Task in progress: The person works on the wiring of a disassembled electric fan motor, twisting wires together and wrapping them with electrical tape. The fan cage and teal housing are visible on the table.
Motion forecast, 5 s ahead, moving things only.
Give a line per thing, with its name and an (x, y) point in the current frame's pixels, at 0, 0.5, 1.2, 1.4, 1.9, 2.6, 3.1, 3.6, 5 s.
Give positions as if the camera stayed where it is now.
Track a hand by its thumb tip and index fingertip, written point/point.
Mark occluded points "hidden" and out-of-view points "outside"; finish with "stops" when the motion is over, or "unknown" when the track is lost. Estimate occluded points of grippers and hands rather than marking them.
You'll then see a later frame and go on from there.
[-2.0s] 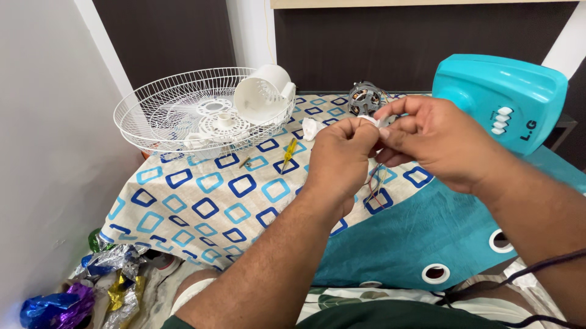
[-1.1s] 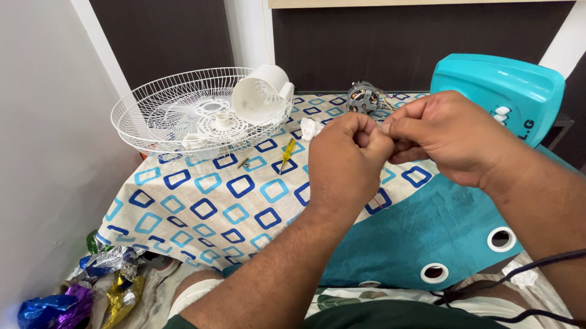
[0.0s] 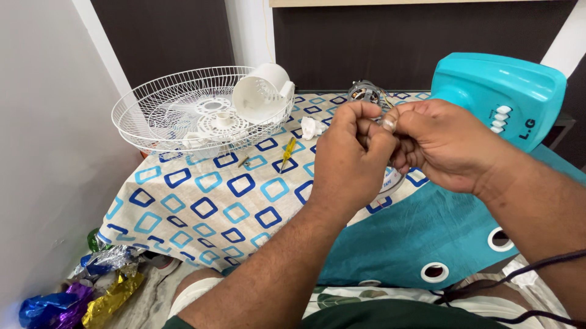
roll of clear adhesive tape: (386, 178) (387, 175) (385, 185) (387, 181) (381, 173) (374, 185) (361, 175) (360, 182) (381, 190)
small red-handled scissors: hidden hidden hidden hidden hidden hidden (505, 168) (506, 166) (396, 153)
left hand: (389, 126)/(376, 117) (387, 132)/(365, 106) (396, 136)/(372, 99) (398, 145)/(374, 98) (388, 124)/(374, 90) (395, 152)/(384, 155) (368, 137)/(365, 141) (367, 135)/(365, 139) (409, 164)/(414, 150)
right hand: (391, 119)/(386, 137) (399, 117)/(386, 138) (400, 117)/(388, 137) (400, 117)/(389, 139) (415, 108)/(397, 121) (420, 142)/(409, 152) (509, 174)/(516, 170) (513, 170)/(519, 175) (405, 154)/(390, 165)

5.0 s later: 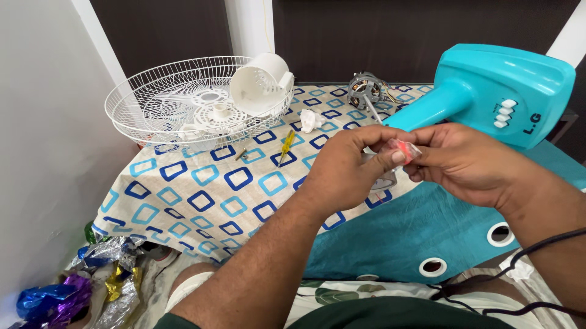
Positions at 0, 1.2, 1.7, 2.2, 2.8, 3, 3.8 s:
roll of clear adhesive tape: (380, 180) (341, 186) (338, 192) (342, 198) (343, 185) (351, 180) (371, 202)
small red-handled scissors: (396, 143) (404, 169) (404, 173) (404, 173) (410, 160) (409, 167) (418, 162)
left hand: (408, 153)/(414, 139) (368, 140)/(365, 142) (368, 145)/(365, 152) (377, 155)/(371, 163) (364, 137)/(367, 141) (364, 134)/(364, 131) (387, 129)/(380, 155)
right hand: (405, 143)/(389, 154) (406, 179)/(388, 175) (405, 191)/(393, 184) (400, 188)/(391, 183) (400, 170)/(394, 172) (400, 175)/(390, 167) (411, 191)/(395, 155)

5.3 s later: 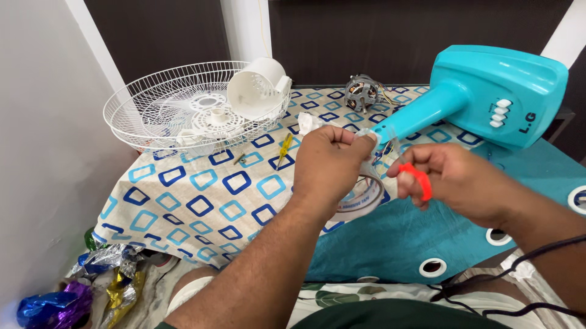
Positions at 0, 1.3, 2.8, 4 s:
roll of clear adhesive tape: (357, 195) (358, 196) (335, 215) (330, 209)
small red-handled scissors: (409, 171) (397, 171) (420, 198) (414, 197)
left hand: (374, 137)/(363, 147) (378, 136)/(366, 148) (388, 198)/(371, 170) (380, 194)/(369, 161)
right hand: (400, 177)/(399, 184) (387, 182)/(392, 192) (420, 225)/(413, 204) (414, 224)/(410, 209)

